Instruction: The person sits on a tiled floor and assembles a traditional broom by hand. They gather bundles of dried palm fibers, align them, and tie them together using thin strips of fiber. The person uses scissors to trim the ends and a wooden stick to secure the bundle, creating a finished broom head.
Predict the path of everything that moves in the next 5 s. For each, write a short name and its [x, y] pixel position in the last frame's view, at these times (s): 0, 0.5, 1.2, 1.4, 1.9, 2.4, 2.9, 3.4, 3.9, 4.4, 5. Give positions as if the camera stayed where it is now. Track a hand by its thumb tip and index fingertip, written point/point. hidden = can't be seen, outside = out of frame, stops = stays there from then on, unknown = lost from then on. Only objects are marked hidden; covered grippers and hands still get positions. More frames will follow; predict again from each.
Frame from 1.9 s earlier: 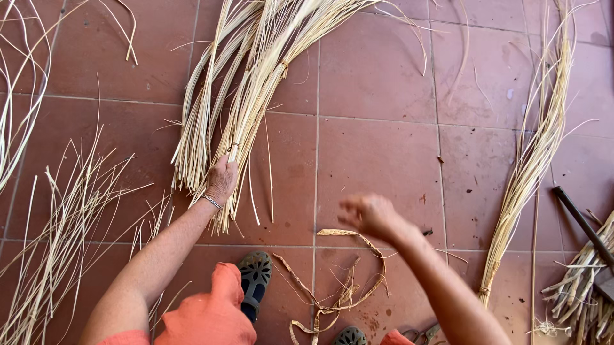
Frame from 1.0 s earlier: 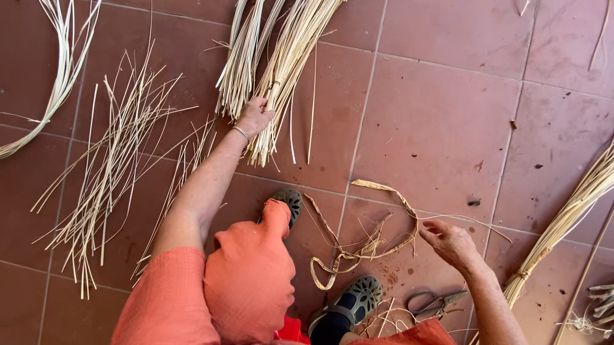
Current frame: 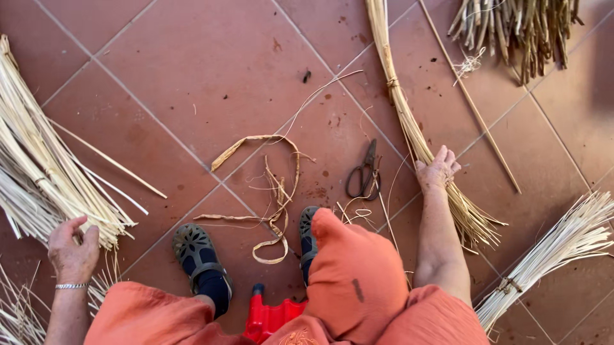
slim pale fiber bundle with one tie: [403, 113] [398, 109] [401, 153] [364, 114] [290, 143] [266, 115] [261, 103] [214, 100] [229, 106] [229, 106] [239, 114]
left hand: [97, 223]/[86, 221] [105, 225]/[99, 217] [98, 211]/[95, 200] [106, 212]/[108, 195] [274, 154]/[268, 169] [296, 151]/[293, 144] [293, 154]/[284, 147] [256, 127]/[264, 133] [259, 117]/[267, 120] [263, 119]/[257, 112] [281, 132]/[275, 132]
right hand: [416, 162]/[444, 143] [415, 142]/[421, 141] [413, 167]/[406, 134] [372, 161]/[376, 133] [335, 198]/[327, 178] [340, 246]/[356, 197] [342, 214]/[342, 206] [321, 204]/[327, 174] [374, 225]/[367, 209] [366, 251]/[370, 235] [359, 255]/[362, 254]

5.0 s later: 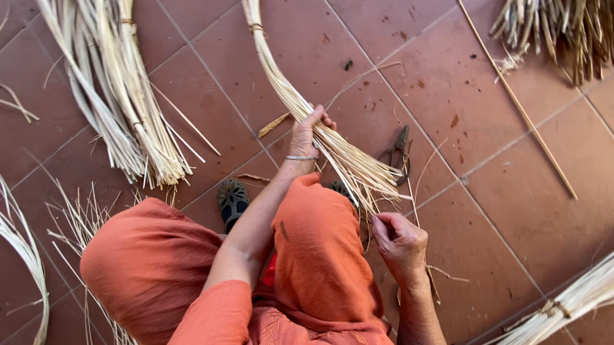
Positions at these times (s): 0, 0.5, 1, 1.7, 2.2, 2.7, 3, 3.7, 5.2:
slim pale fiber bundle with one tie: [288, 94] [294, 101] [289, 101] [293, 91] [295, 94] [308, 95] [302, 89] [303, 99] [290, 101]
left hand: [320, 107]/[315, 108] [316, 106]/[316, 109] [307, 103]/[308, 106] [322, 95]/[315, 94] [322, 97]/[318, 97] [333, 102]/[328, 103] [336, 103]/[328, 103] [322, 102]/[323, 107] [294, 98]/[304, 97]
right hand: [376, 217]/[378, 217] [374, 214]/[377, 210] [389, 202]/[399, 197] [382, 201]/[387, 205] [368, 185]/[376, 185] [383, 184]/[384, 176] [347, 154]/[350, 146] [370, 184]/[370, 189] [358, 188]/[358, 185]

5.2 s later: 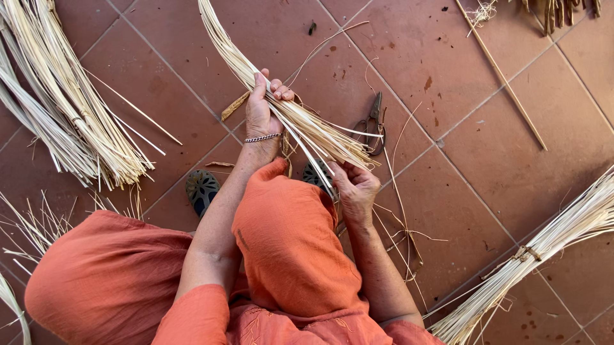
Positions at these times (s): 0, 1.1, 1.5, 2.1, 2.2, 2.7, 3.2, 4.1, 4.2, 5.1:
slim pale fiber bundle with one tie: [251, 77] [249, 98] [246, 79] [245, 72] [245, 70] [246, 68] [226, 43] [200, 48] [196, 26] [192, 19]
left hand: [255, 73]/[267, 71] [232, 68]/[244, 65] [261, 75]/[270, 84] [279, 80]/[286, 87] [278, 82]/[287, 87] [285, 85]/[284, 83] [266, 67]/[263, 71] [241, 153]/[241, 147] [242, 153]/[242, 142] [256, 143]/[242, 125]
right hand: [334, 165]/[335, 162] [361, 178]/[361, 167] [346, 173]/[350, 180] [347, 176]/[347, 180] [351, 175]/[351, 179] [344, 174]/[347, 174] [343, 179]/[338, 170] [228, 74]/[233, 77] [225, 66]/[231, 67] [215, 85]/[226, 96]

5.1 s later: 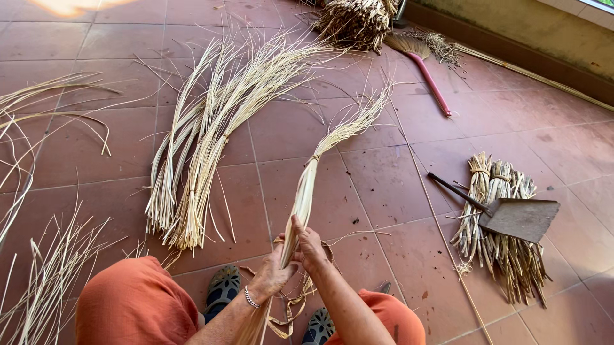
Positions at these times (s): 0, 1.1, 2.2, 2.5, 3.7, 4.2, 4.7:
slim pale fiber bundle with one tie: [307, 182] [322, 189] [321, 182] [318, 181] [315, 178] [322, 174] [328, 172]
left hand: [296, 265]/[293, 248] [288, 265]/[285, 277] [281, 278]/[278, 252] [288, 267]/[280, 247] [269, 242]/[261, 241] [259, 231]/[261, 219] [267, 228]/[269, 222]
right hand: [297, 216]/[292, 227] [293, 218]/[279, 219] [302, 190]/[293, 195] [298, 188]/[291, 194] [267, 186]/[260, 193] [272, 180]/[265, 184] [285, 174]/[277, 177]

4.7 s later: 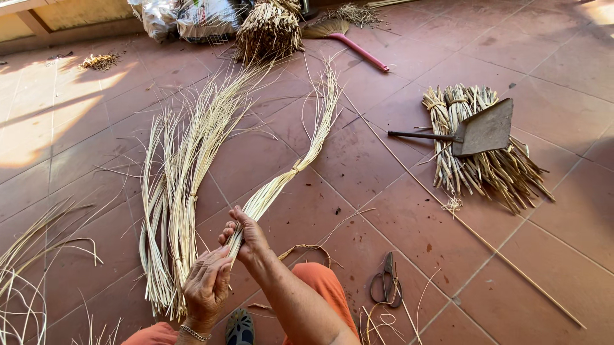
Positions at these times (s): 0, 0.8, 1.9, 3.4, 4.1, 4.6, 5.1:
slim pale fiber bundle with one tie: [278, 184] [282, 184] [273, 185] [293, 177] [301, 175] [259, 178] [250, 185]
left hand: [227, 265]/[228, 259] [249, 253]/[239, 236] [257, 249]/[254, 234] [240, 243]/[241, 228] [246, 234]/[248, 222] [241, 231]/[255, 231] [272, 240]/[273, 246]
right hand: [239, 206]/[234, 212] [270, 203]/[263, 206] [262, 207]/[255, 214] [254, 212]/[244, 224] [265, 212]/[254, 225] [265, 246]/[270, 263] [275, 276]/[290, 274]

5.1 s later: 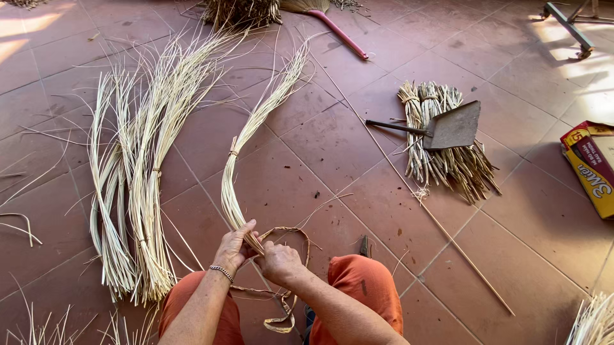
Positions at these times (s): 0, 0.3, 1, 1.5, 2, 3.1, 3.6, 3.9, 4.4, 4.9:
slim pale fiber bundle with one tie: [231, 163] [239, 169] [242, 166] [252, 164] [262, 171] [263, 178] [256, 176] [257, 175] [250, 168] [228, 166]
left hand: [253, 222]/[252, 227] [256, 222]/[257, 223] [258, 224]/[266, 224] [271, 228]/[275, 225] [273, 242]/[281, 215] [271, 235]/[272, 226] [262, 232]/[268, 224] [264, 234]/[268, 225] [259, 228]/[261, 223] [239, 219]/[241, 219]
right hand: [257, 258]/[271, 256] [252, 257]/[262, 260] [255, 250]/[255, 255] [297, 231]/[297, 231] [281, 228]/[282, 227] [280, 207]/[276, 213] [274, 210]/[275, 201] [271, 217]/[273, 205] [279, 223]/[279, 224] [267, 256]/[266, 259]

